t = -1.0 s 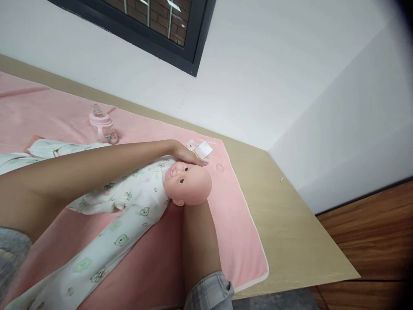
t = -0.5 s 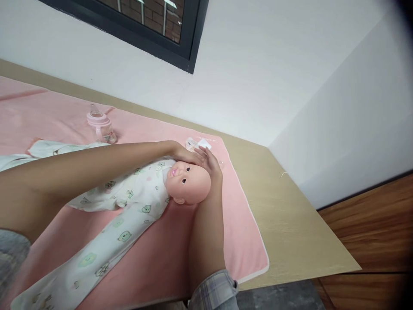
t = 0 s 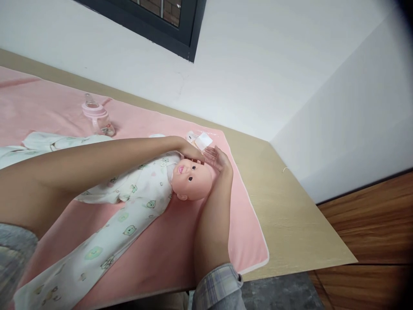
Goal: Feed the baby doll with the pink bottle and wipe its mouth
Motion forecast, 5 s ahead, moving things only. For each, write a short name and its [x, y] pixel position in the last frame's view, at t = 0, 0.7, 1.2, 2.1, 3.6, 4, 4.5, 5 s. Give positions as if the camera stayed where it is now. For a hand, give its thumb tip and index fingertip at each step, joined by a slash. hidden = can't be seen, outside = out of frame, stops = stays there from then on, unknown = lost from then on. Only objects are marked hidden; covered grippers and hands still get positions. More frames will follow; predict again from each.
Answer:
baby doll in white printed pajamas: [134, 185] [122, 179] stops
white wipe: [203, 140] [205, 141] [185, 139] [153, 142] [170, 166] [170, 162] [176, 162] [180, 159]
left hand: [207, 164]/[205, 167] [183, 140]/[182, 142] [163, 130]/[171, 124] [159, 132]/[168, 137] [172, 168]/[178, 172] [173, 164]/[179, 168] [176, 162]/[183, 166] [173, 159]/[185, 164]
right hand: [214, 146]/[208, 149] [217, 141]/[215, 142] [196, 132]/[195, 128] [167, 129]/[168, 112] [201, 150]/[198, 149] stops

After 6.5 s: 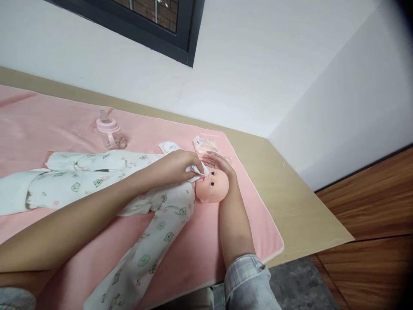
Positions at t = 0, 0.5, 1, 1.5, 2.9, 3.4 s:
white wipe: [198, 171] [196, 173] [193, 170] [197, 169] [201, 170] [182, 145]
left hand: [195, 174]/[204, 176] [193, 177]/[201, 179] [190, 173]/[199, 175] [192, 171]/[202, 172] [201, 173]/[207, 175] [178, 146]/[186, 148]
right hand: [210, 155]/[208, 152] [210, 155]/[208, 152] [209, 155]/[208, 153] [210, 155]/[208, 152] [210, 155]/[208, 152] [219, 142]/[212, 145]

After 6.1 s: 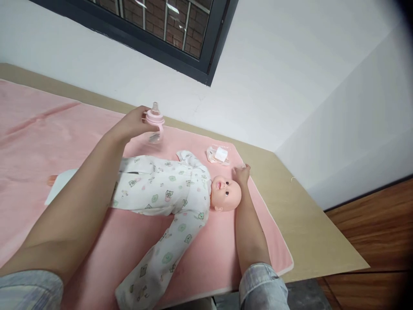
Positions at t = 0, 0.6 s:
pink baby bottle: [154, 124] [210, 153]
clear bottle cap: [238, 169] [235, 139]
left hand: [163, 127]/[156, 117] [210, 163]/[215, 135]
right hand: [236, 166]/[244, 162] [228, 147]/[237, 128]

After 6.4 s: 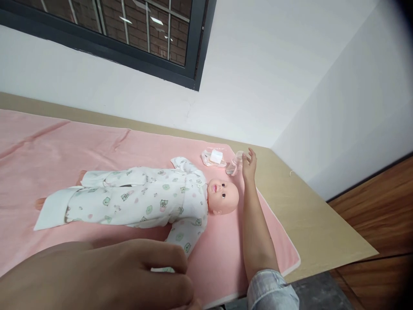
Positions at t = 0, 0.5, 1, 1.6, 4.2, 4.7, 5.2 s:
baby doll in white printed pajamas: [152, 196] [152, 196] [152, 196] [152, 196] [174, 202] [176, 204] [174, 207]
pink baby bottle: [233, 165] [233, 166] [234, 155] [203, 152] [146, 155] stops
clear bottle cap: [240, 158] [241, 157] [244, 146] [215, 139] [240, 173] stops
right hand: [245, 156]/[249, 150] [235, 162]/[248, 152] [236, 150]/[249, 140] [202, 151]/[217, 130] unknown

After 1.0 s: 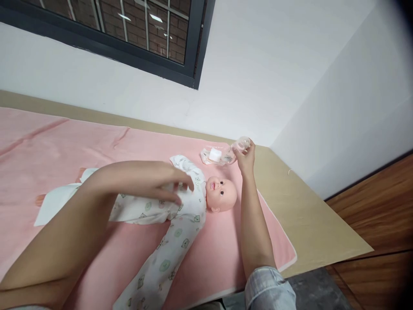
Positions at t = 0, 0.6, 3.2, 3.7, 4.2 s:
baby doll in white printed pajamas: [150, 202] [150, 202] [172, 199] [174, 201] [172, 203]
pink baby bottle: [232, 153] [201, 151] [145, 153] stops
clear bottle cap: [243, 145] [214, 137] [238, 171] stops
left hand: [185, 192]/[193, 186] [202, 162]/[203, 135] [221, 175]/[221, 176] [233, 180]/[227, 185] [235, 167]/[229, 181]
right hand: [234, 149]/[247, 139] [200, 149]/[215, 128] unknown

